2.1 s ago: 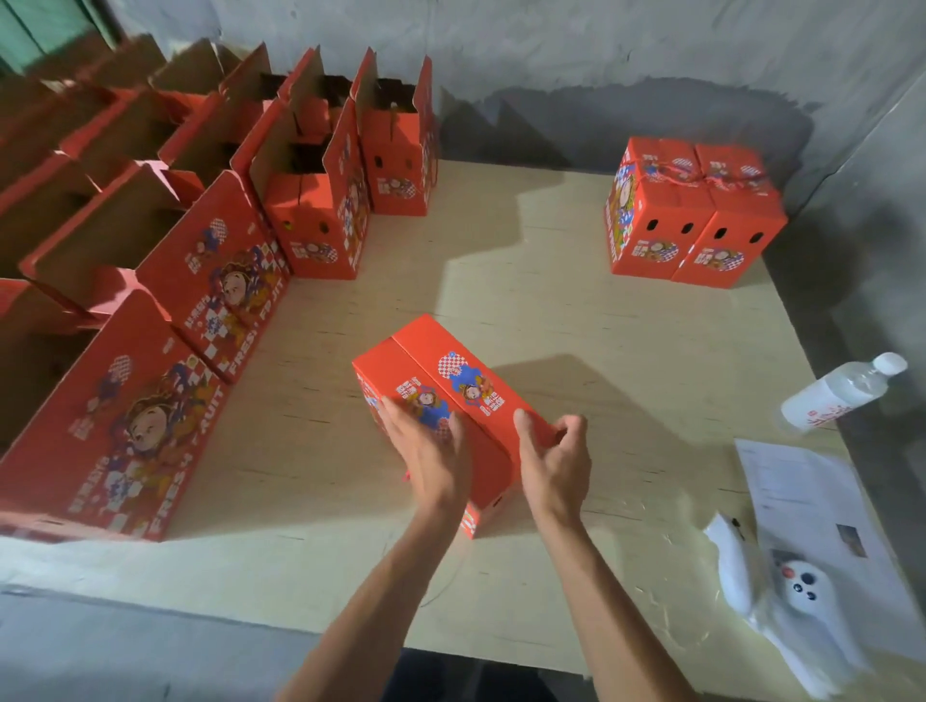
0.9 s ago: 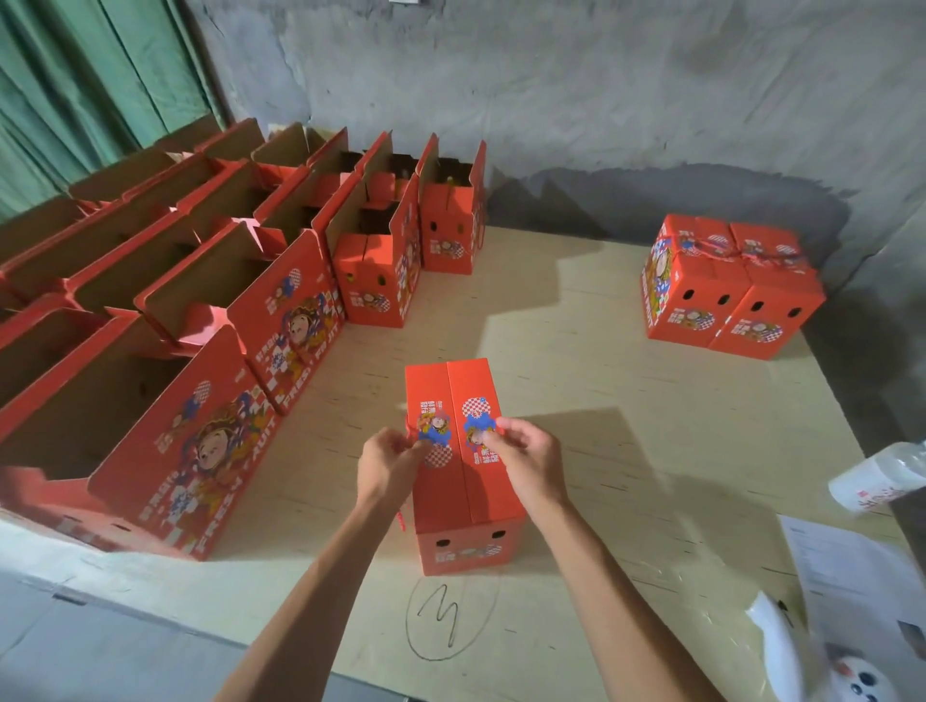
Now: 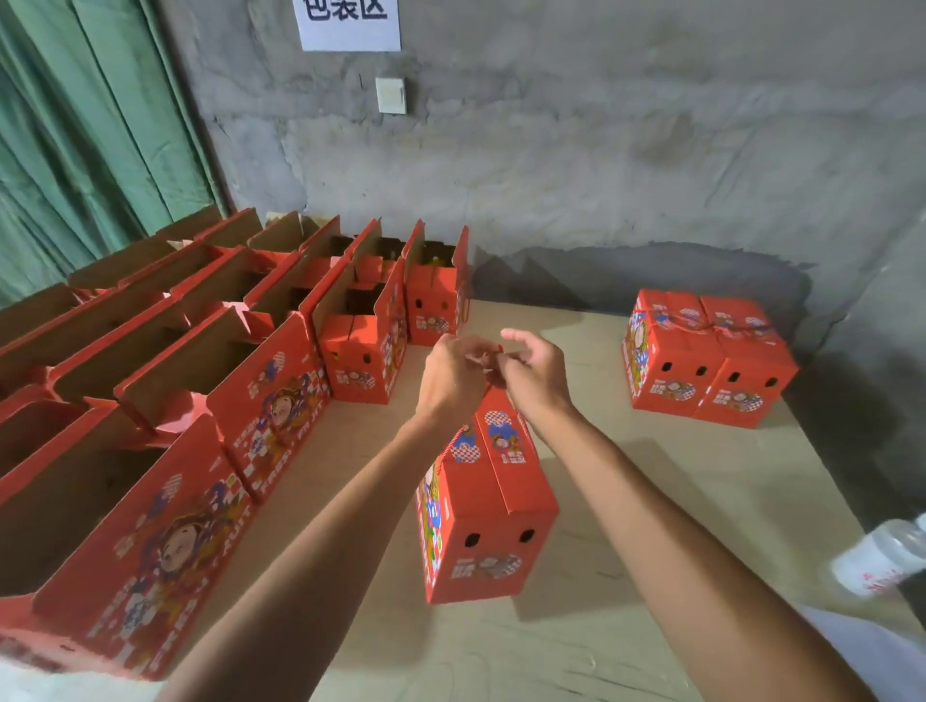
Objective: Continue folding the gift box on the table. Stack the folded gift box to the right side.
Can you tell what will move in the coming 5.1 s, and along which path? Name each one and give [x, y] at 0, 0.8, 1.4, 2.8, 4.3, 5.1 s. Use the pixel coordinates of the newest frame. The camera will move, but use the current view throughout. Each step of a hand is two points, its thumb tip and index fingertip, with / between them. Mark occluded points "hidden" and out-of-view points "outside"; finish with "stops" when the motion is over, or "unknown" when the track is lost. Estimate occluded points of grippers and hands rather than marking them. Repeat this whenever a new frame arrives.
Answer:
red printed gift box with rope handles: [485, 492] [607, 344] [616, 353] [615, 343] stops
red printed gift box with rope handles: [437, 287] [437, 287] [437, 287] [435, 287] [524, 591] [526, 587]
left hand: [472, 370]/[492, 349] [594, 331]/[594, 286] [583, 333]/[591, 317] [452, 277]/[454, 283] [437, 560]/[395, 600] [446, 552]/[422, 597]
right hand: [500, 360]/[503, 333] [616, 253]/[622, 239] [612, 275]/[619, 277] [453, 265]/[451, 254] [548, 594]/[552, 594] [630, 605]/[622, 608]

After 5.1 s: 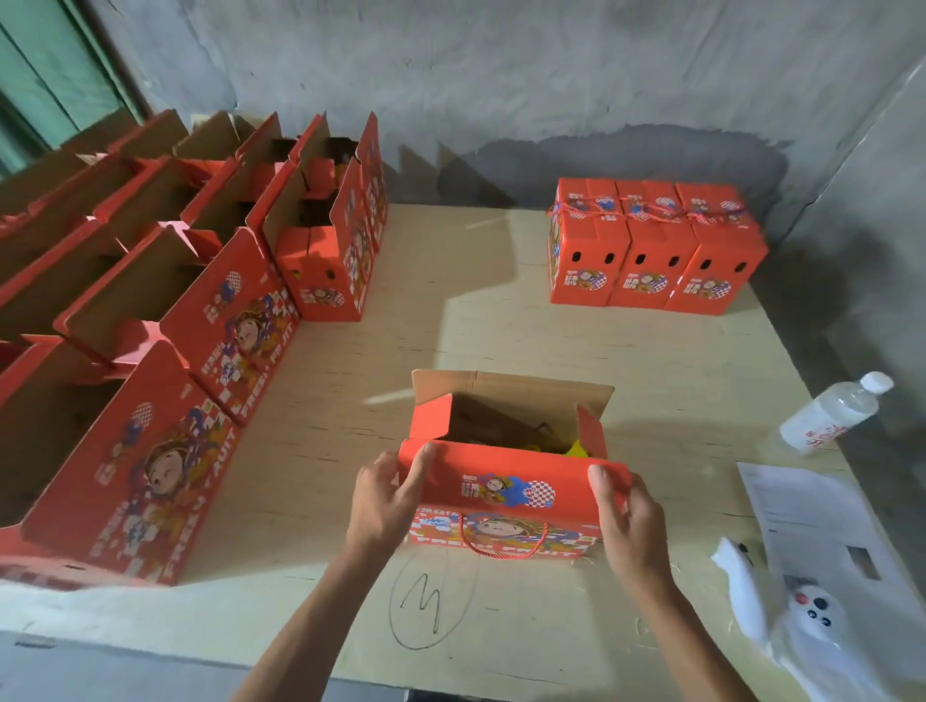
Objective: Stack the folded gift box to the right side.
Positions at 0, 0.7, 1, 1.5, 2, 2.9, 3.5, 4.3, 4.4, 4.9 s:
left hand: [428, 445]/[410, 487] [459, 434]/[435, 448] [446, 445]/[447, 446] [445, 442]/[441, 454] [446, 441]/[424, 426] [443, 433]/[441, 415] [460, 434]/[463, 406] [469, 439]/[475, 418] [461, 446]/[472, 422] [448, 429]/[451, 453]
right hand: [601, 472]/[594, 477] [571, 459]/[582, 445] [575, 461]/[579, 457] [577, 461]/[577, 469] [574, 453]/[605, 432] [578, 461]/[589, 431] [572, 447]/[576, 423] [545, 447]/[557, 434] [550, 455]/[556, 442] [586, 442]/[575, 470]

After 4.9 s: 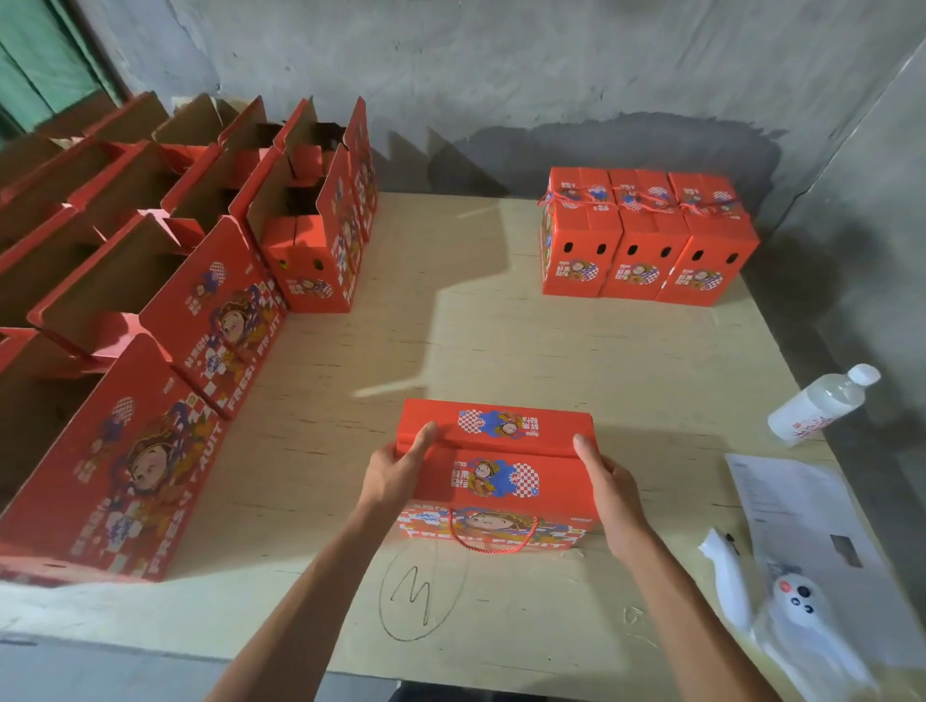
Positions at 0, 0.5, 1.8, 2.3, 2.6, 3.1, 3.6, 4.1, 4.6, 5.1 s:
red printed gift box with rope handles: [495, 473] [493, 474] [494, 488] [511, 493] [508, 484] [481, 407] [501, 271] [521, 222] stops
left hand: [436, 423]/[440, 446] [435, 432]/[428, 449] [448, 479]/[464, 510] [429, 421]/[462, 414] [476, 401]/[505, 386] [476, 272]/[487, 287] [481, 161]/[494, 133] [518, 149]/[526, 141] [533, 121]/[538, 116] [533, 142]/[536, 140]
right hand: [576, 436]/[565, 463] [569, 441]/[563, 460] [525, 413]/[558, 450] [513, 427]/[512, 413] [494, 375]/[484, 392] [487, 261]/[476, 275] [495, 143]/[476, 143] [521, 124]/[514, 120] [529, 106]/[526, 97] [529, 128]/[528, 129]

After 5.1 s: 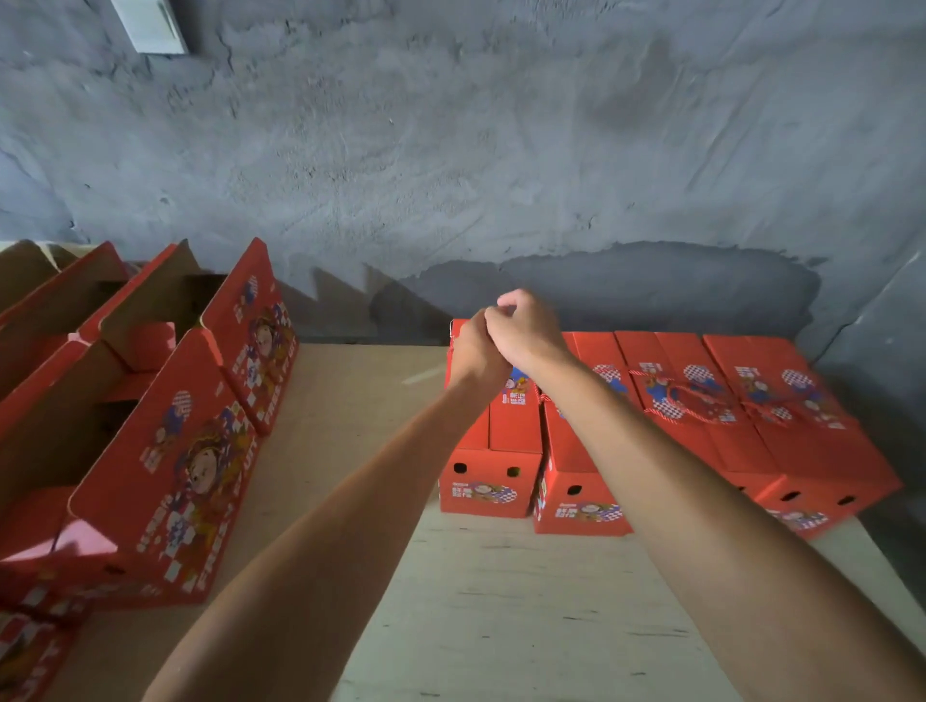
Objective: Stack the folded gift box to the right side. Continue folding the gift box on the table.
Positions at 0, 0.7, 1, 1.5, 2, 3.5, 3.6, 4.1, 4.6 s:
red printed gift box with rope handles: [116, 478] [116, 478] [111, 484] [135, 512] [263, 693] outside outside outside outside
left hand: [503, 334]/[508, 325] [261, 405]/[270, 398] [128, 427]/[103, 391] [143, 489]/[138, 508] outside outside outside outside outside
right hand: [496, 313]/[495, 307] [258, 367]/[265, 385] [130, 440]/[141, 417] [159, 500]/[148, 448] outside outside outside outside unknown

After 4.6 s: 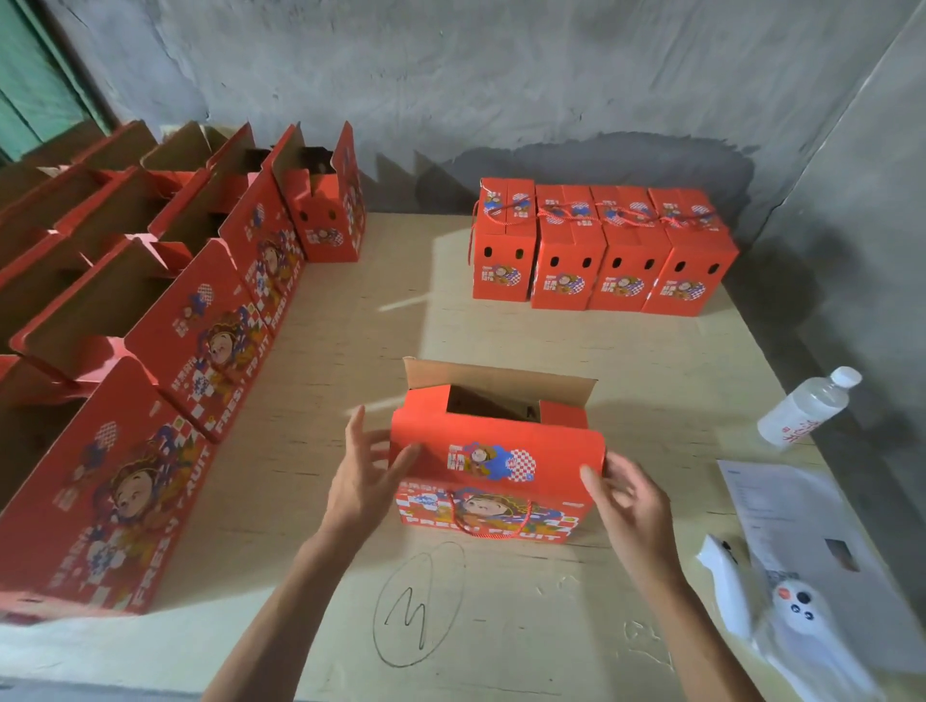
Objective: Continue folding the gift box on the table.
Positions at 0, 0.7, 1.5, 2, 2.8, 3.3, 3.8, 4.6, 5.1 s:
left hand: [420, 448]/[365, 406] [441, 424]/[439, 427] [425, 420]/[416, 442] [422, 421]/[420, 419] [452, 434]/[396, 407] [455, 403]/[390, 385] [427, 389]/[416, 391] [444, 427]/[431, 402] [433, 430]/[427, 410]
right hand: [588, 471]/[587, 457] [560, 433]/[570, 456] [559, 439]/[566, 460] [559, 433]/[588, 417] [560, 436]/[574, 449] [559, 437]/[581, 436] [561, 403]/[575, 396] [540, 441]/[562, 413] [541, 445]/[564, 418]

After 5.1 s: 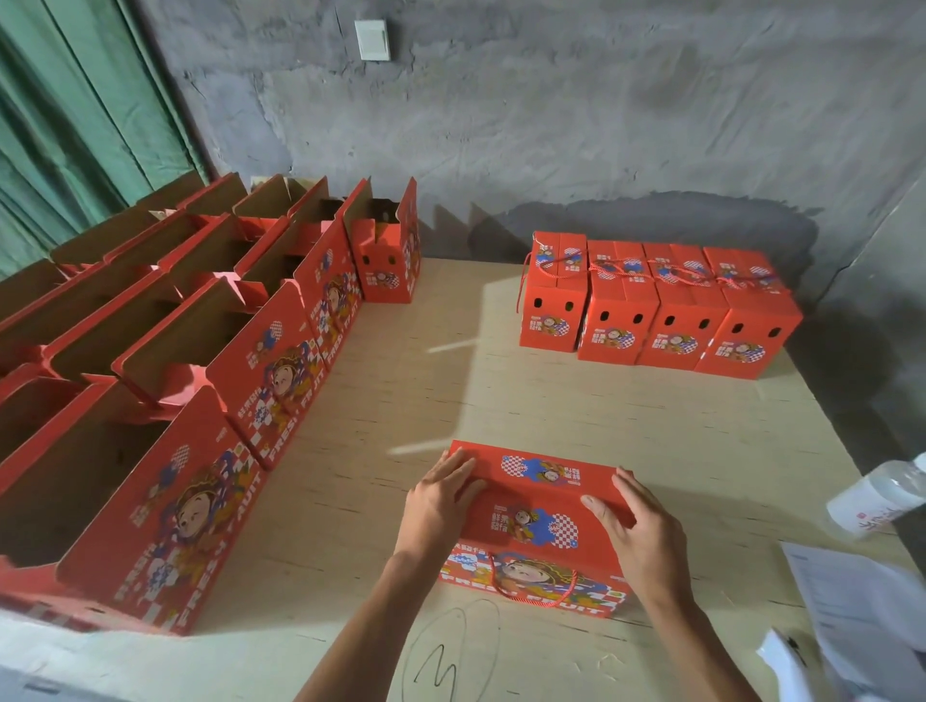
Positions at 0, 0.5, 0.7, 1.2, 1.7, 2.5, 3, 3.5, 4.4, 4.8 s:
red printed gift box with rope handles: [534, 525] [536, 525] [537, 526] [539, 526] [537, 526] [538, 528] [535, 533] [517, 559] [489, 572] [473, 587]
left hand: [478, 482]/[474, 460] [467, 487]/[473, 472] [466, 490]/[471, 477] [473, 495]/[481, 483] [508, 488]/[517, 472] [531, 504]/[543, 495] [498, 485]/[429, 476] [477, 490]/[452, 486] [427, 446]/[423, 479] [415, 401]/[430, 425]
right hand: [588, 509]/[614, 481] [588, 510]/[609, 484] [590, 515]/[604, 488] [596, 519]/[609, 498] [614, 521]/[612, 496] [601, 520]/[606, 508] [563, 475]/[588, 478] [541, 465]/[561, 485] [431, 467]/[432, 497] [414, 444]/[411, 464]

